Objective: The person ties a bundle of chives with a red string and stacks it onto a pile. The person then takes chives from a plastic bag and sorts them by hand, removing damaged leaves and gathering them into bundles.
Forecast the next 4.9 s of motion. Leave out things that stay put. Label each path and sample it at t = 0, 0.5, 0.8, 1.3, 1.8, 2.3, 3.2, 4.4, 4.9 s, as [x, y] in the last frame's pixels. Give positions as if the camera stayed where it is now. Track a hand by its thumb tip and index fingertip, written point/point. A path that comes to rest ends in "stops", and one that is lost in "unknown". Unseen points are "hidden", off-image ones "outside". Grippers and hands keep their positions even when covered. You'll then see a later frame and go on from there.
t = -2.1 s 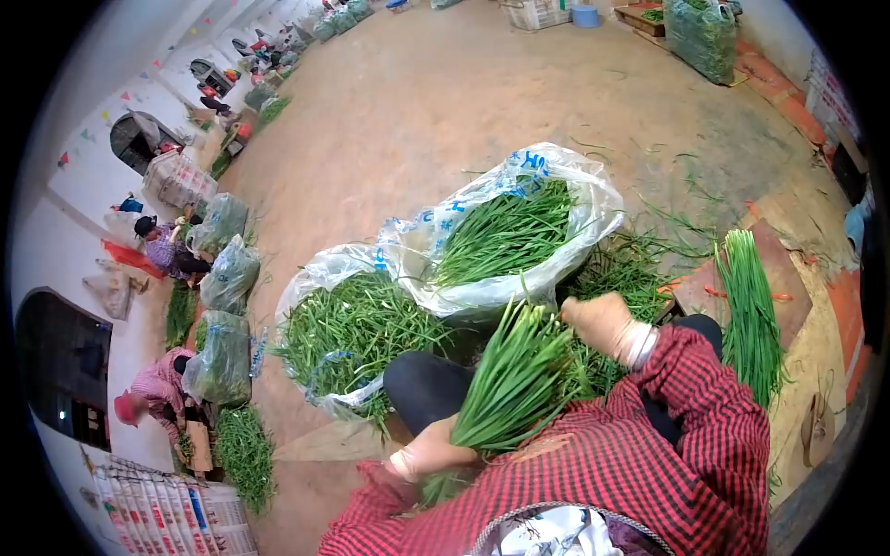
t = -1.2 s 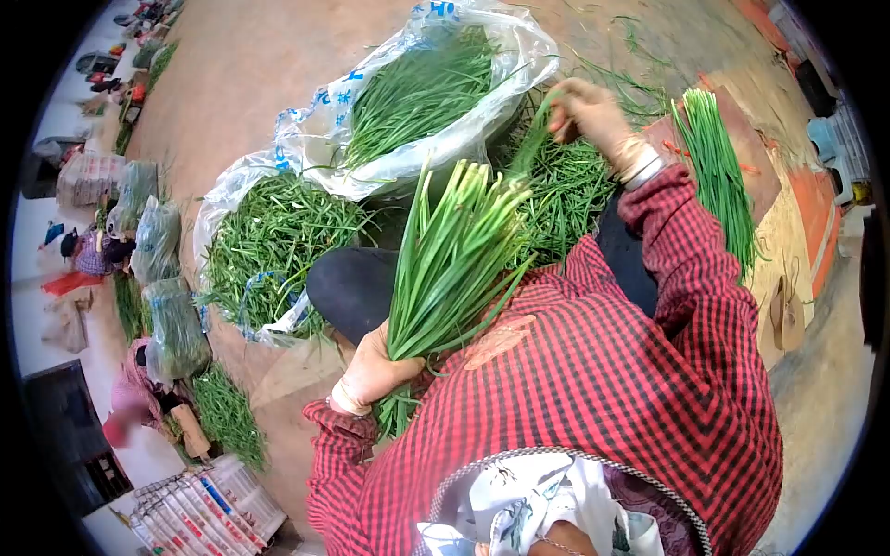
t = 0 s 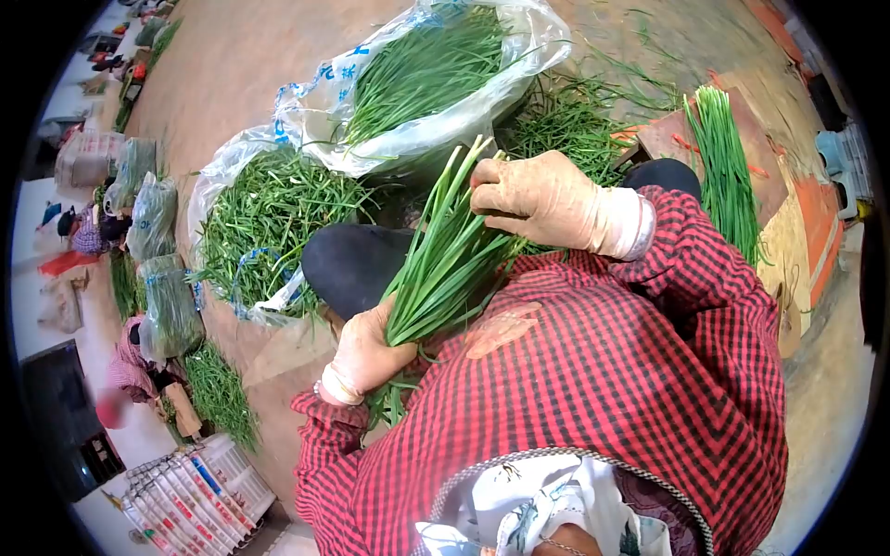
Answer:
bunch of green chives: [445, 261] [421, 243] [423, 251] [415, 258] [418, 266] [453, 295] [456, 295] [463, 295] [467, 296]
left hand: [413, 343]/[413, 292] [356, 323]/[376, 267] [363, 330]/[378, 280] [363, 327]/[368, 286] [377, 336]/[359, 304] [399, 359]/[391, 325] [402, 359]/[397, 325] [410, 355]/[406, 322] [410, 348]/[414, 312]
right hand: [489, 224]/[485, 207] [520, 246]/[503, 242] [538, 250]/[527, 242] [466, 234]/[484, 223] [494, 180]/[488, 141] [530, 160]/[530, 157] [557, 156]/[559, 150] [540, 148]/[543, 141] [455, 220]/[455, 209]

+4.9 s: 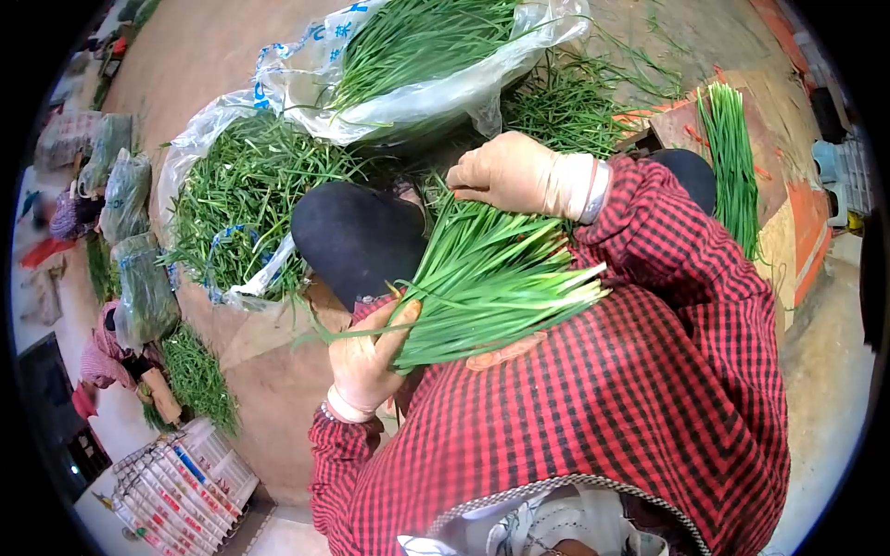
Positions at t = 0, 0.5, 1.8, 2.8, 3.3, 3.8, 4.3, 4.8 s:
bunch of green chives: [476, 285] [452, 264] [444, 249] [418, 242] [405, 238] [393, 240] [402, 242] [440, 247]
left hand: [409, 342]/[418, 304] [411, 342]/[396, 290] [426, 357]/[430, 303] [424, 346]/[424, 306] [400, 343]/[409, 311] [393, 347]/[410, 318] [395, 358]/[409, 325] [423, 364]/[428, 301]
right hand: [463, 198]/[461, 185] [592, 150]/[591, 135] [522, 131]/[524, 122] [503, 172]/[494, 171] [557, 132]/[552, 132] [594, 97]/[601, 78] [564, 109]/[557, 122] [532, 178]/[507, 173]

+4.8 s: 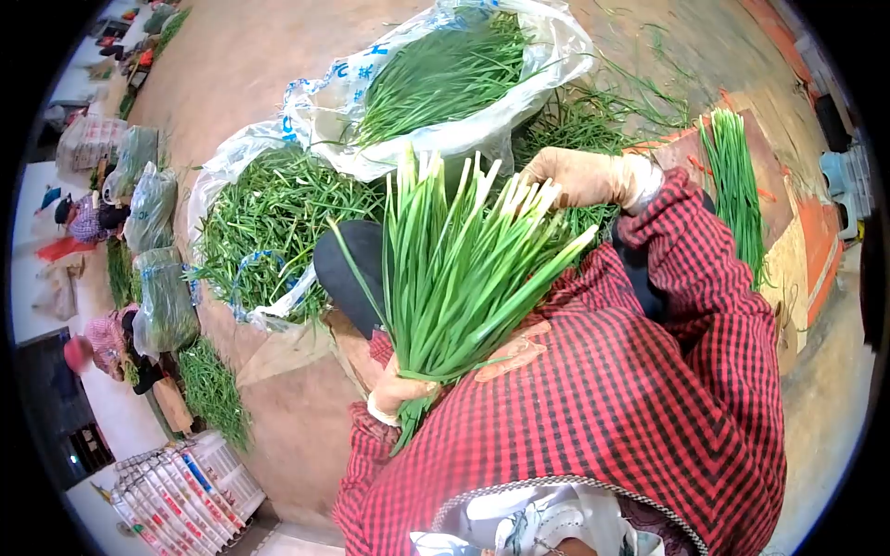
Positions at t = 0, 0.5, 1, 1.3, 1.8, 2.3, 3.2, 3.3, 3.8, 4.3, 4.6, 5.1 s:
bunch of green chives: [452, 281] [439, 265] [502, 204] [529, 173] [555, 156] [515, 223] [538, 266] [538, 268] [530, 281] [517, 272] [526, 266] [521, 214]
left hand: [433, 386]/[440, 329] [436, 360]/[442, 318] [512, 310]/[521, 257] [560, 272]/[571, 241] [410, 183]/[431, 137] [475, 200]/[471, 142] [490, 222]/[510, 153] [491, 225]/[509, 148] [497, 236]/[532, 132] [464, 242]/[499, 135] [469, 218]/[501, 133] [439, 121]/[436, 82]
right hand: [534, 218]/[512, 214] [584, 158]/[587, 148] [540, 200]/[491, 207] [553, 150]/[491, 151] [577, 205]/[535, 172] [520, 263]/[498, 230] [482, 184]/[457, 158] [483, 179]/[462, 162] [493, 20]/[493, 8] unknown

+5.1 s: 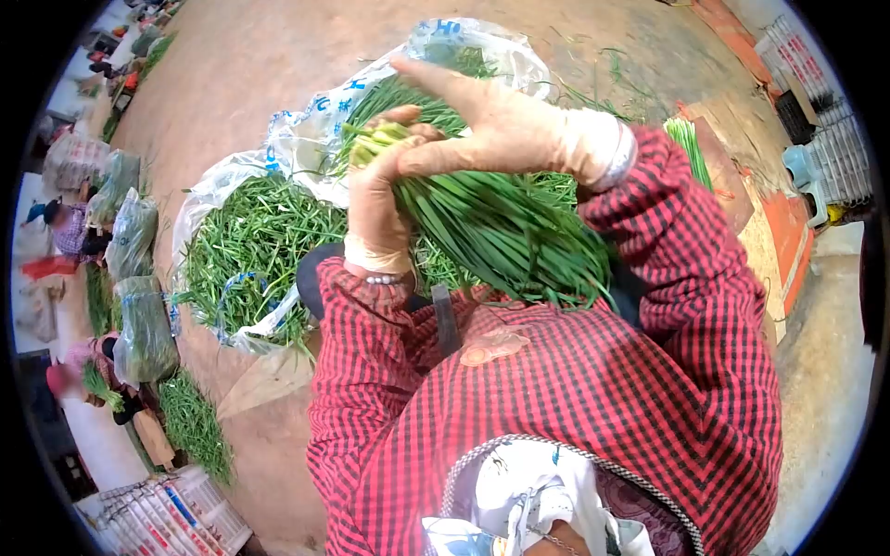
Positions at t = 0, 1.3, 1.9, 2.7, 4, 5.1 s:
bunch of green chives: [480, 215] [624, 174] [624, 172] [777, 275] [671, 221] hidden
clear plastic bag with blue print, holding long chives: [396, 104] [396, 104] [396, 104] [396, 104] [396, 104] [385, 119]
left hand: [410, 141]/[407, 110] [544, 168]/[547, 175] [606, 221]/[608, 224] [590, 182]/[585, 177] [483, 127]/[477, 114] [326, 202]/[325, 195]
right hand: [408, 175]/[403, 66] [726, 141]/[716, 133] [715, 136]/[704, 134] [808, 204]/[802, 193] [682, 169]/[696, 151] [359, 177]/[371, 163]

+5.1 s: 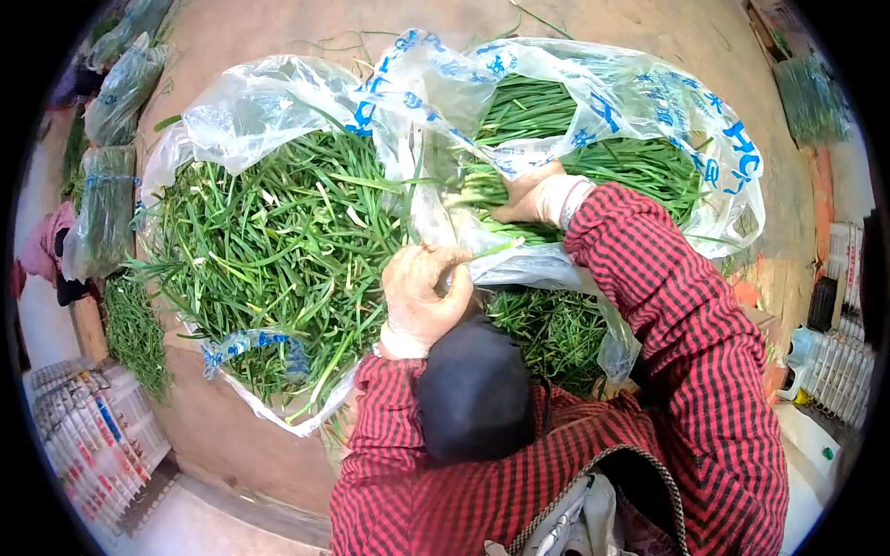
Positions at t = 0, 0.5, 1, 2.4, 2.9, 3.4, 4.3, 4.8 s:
bunch of green chives: [556, 178] [553, 175] [555, 173] [726, 273] hidden [687, 450] [665, 352] [663, 355]
clear plastic bag with blue print, holding long chives: [570, 153] [569, 151] [569, 150] [613, 168] [625, 204] stops
left hand: [456, 268]/[461, 259] [451, 264]/[458, 254] [456, 259]/[463, 248] outside [797, 479]/[831, 361] [687, 409]/[697, 418] [697, 412]/[696, 391] [669, 412]/[674, 410]
right hand: [495, 215]/[510, 192] [503, 182]/[497, 152] [489, 181]/[493, 171] [697, 302]/[705, 259] unknown

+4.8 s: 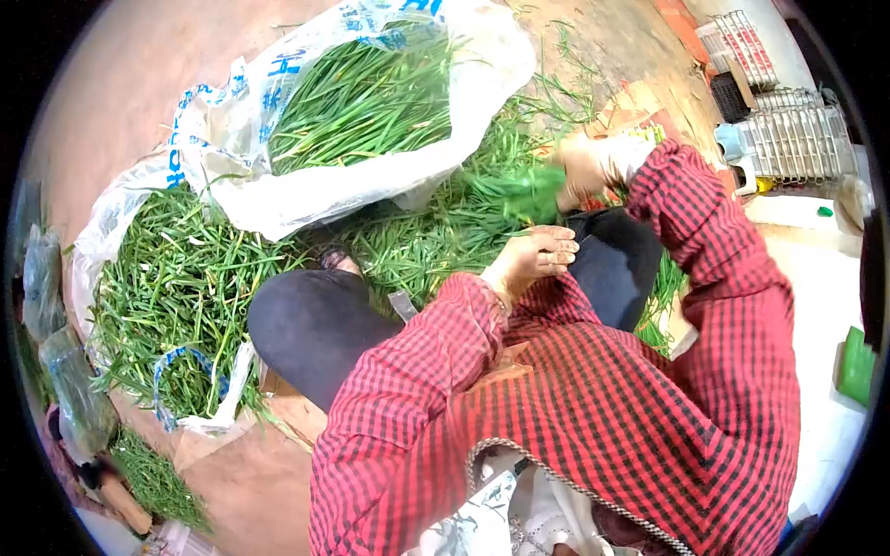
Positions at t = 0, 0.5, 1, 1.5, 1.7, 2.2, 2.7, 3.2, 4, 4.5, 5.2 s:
bunch of green chives: [517, 195] [531, 189] [541, 225] [558, 213] [545, 255] [428, 311] [411, 309] [432, 316] [438, 309] [470, 307] [475, 326]
left hand: [561, 238]/[572, 236] [515, 183]/[555, 196] [543, 244]/[554, 249] [561, 312]/[558, 280] [549, 354]/[544, 324] [449, 394]/[457, 366] [451, 411]/[441, 376] [452, 411]/[445, 383] [446, 395]/[437, 360] [442, 384]/[425, 324] [455, 392]/[449, 332]
right hand: [583, 197]/[571, 170] [557, 228]/[561, 202] [579, 271]/[552, 265] [655, 131]/[632, 98] [554, 124]/[550, 97] [585, 177]/[582, 141] [546, 176]/[530, 168] [539, 194]/[529, 190] [559, 219]/[556, 180] [557, 275]/[553, 186] [478, 281]/[463, 269]

